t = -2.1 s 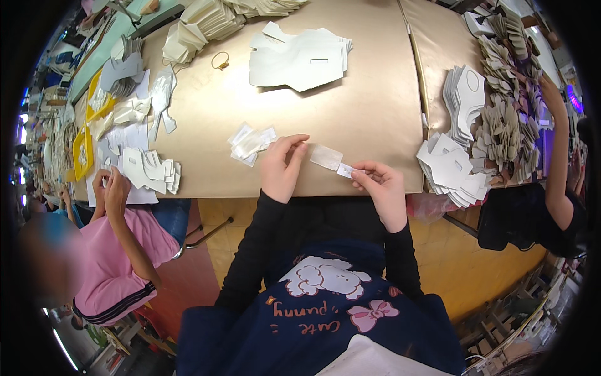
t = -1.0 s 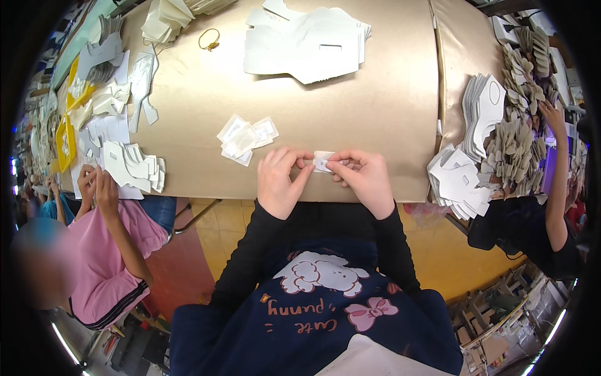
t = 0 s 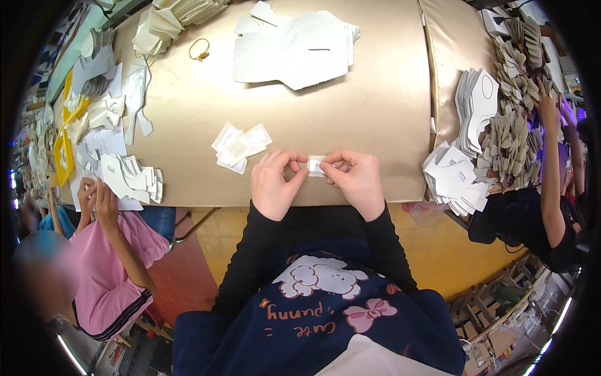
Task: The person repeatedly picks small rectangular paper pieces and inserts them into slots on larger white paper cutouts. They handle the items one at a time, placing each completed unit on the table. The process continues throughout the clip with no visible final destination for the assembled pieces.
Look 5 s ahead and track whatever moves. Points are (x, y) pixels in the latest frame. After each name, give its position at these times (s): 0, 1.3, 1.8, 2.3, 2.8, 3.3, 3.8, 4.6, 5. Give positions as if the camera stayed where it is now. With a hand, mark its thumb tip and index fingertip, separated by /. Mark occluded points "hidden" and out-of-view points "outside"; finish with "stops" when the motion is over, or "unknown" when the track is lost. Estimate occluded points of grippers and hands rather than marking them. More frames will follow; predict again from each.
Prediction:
white slotted cutout: (304, 51) (304, 51) (304, 51) (304, 51) (304, 51) (304, 51) (304, 51) (303, 46) (355, 173)
left hand: (303, 171)/(302, 160) (304, 175)/(316, 166) (302, 189)/(317, 164) (300, 191)/(316, 164) (299, 191)/(312, 165) (301, 191)/(309, 171) (312, 173)/(312, 141) (287, 80)/(294, 66) (328, 206)/(343, 184)
right hand: (324, 165)/(325, 165) (331, 163)/(333, 170) (335, 167)/(338, 170) (339, 163)/(344, 164) (326, 180)/(320, 156) (343, 179)/(341, 155) (343, 185)/(332, 168) (357, 149)/(339, 141) (366, 158)/(354, 152)

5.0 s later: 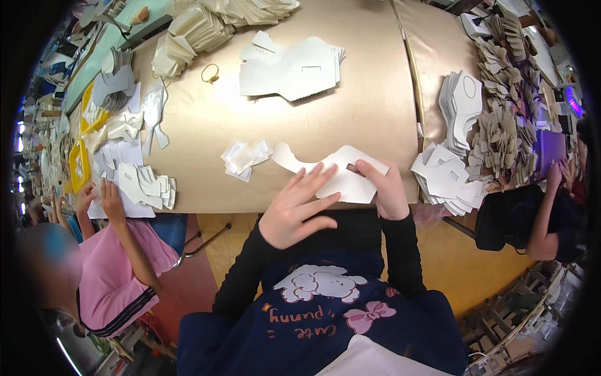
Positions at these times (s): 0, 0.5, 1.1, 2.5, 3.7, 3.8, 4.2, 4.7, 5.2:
white slotted cutout: (346, 175) (317, 190) (316, 182) stops
left hand: (324, 209)/(336, 186) (304, 183)/(299, 173) (305, 180)/(299, 174) (304, 179)/(298, 172) (305, 179)/(302, 169) (305, 178)/(302, 168) (303, 179)/(305, 168) (311, 177)/(312, 170) (315, 187)/(319, 173)
right hand: (357, 164)/(347, 160) (340, 180)/(341, 161) (337, 179)/(337, 169) (336, 178)/(336, 168) (336, 177)/(334, 167) (336, 177)/(334, 167) (336, 179)/(332, 168) (329, 180)/(326, 167) (335, 179)/(326, 166)

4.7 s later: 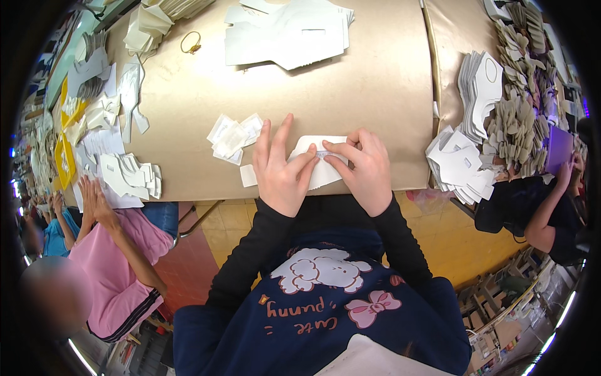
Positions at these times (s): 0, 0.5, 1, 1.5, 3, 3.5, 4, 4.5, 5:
white slotted cutout: (319, 164) (321, 163) (317, 158) (321, 181) (462, 164) stops
white slotted cutout: hidden hidden hidden hidden (374, 133) (362, 141) stops
small white printed label: hidden hidden hidden hidden hidden (239, 142) (237, 148) (202, 160) (300, 180)
translucent beige tape piece: hidden hidden hidden hidden hidden (237, 140) (238, 143) (201, 157) (301, 164)
left hand: (312, 157)/(313, 148) (316, 166)/(321, 151) (313, 163)/(300, 135) (309, 173)/(302, 152) (272, 148)/(257, 129) (241, 145)/(233, 135) (234, 147)/(235, 142) (198, 161)/(190, 152) (290, 164)/(286, 152)
right hand: (332, 159)/(329, 145) (339, 158)/(329, 144) (344, 160)/(352, 124) (337, 179)/(333, 166) (391, 147)/(386, 132) (355, 169)/(361, 145) (269, 158)/(257, 137) (268, 157)/(257, 141) (311, 170)/(309, 162)

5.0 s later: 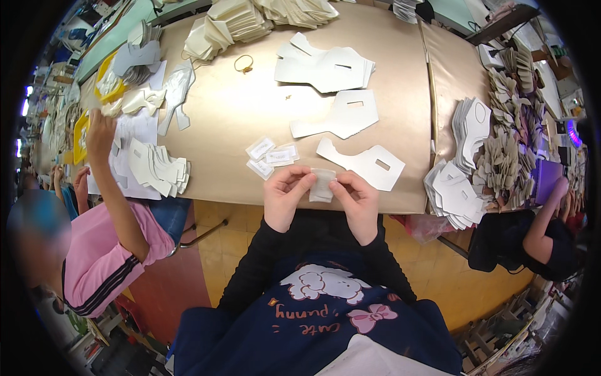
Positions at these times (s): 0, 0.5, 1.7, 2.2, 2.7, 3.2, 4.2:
small white printed label: (321, 191) (338, 196) (331, 208) (334, 176) stops
translucent beige tape piece: (322, 180) (339, 190) (324, 202) (322, 206) (306, 181) (293, 158) (291, 159)
left hand: (313, 178)/(311, 168) (333, 184)/(338, 171) (321, 208)/(329, 205) (313, 200)/(318, 190) (300, 171)/(300, 165) (278, 152)/(273, 136) (258, 155)/(260, 146)
right hand: (329, 186)/(328, 179) (353, 191)/(346, 188) (335, 204)/(328, 202) (346, 173)/(346, 169) (380, 236)/(384, 226) (374, 269)/(366, 270) (385, 273)/(378, 270)

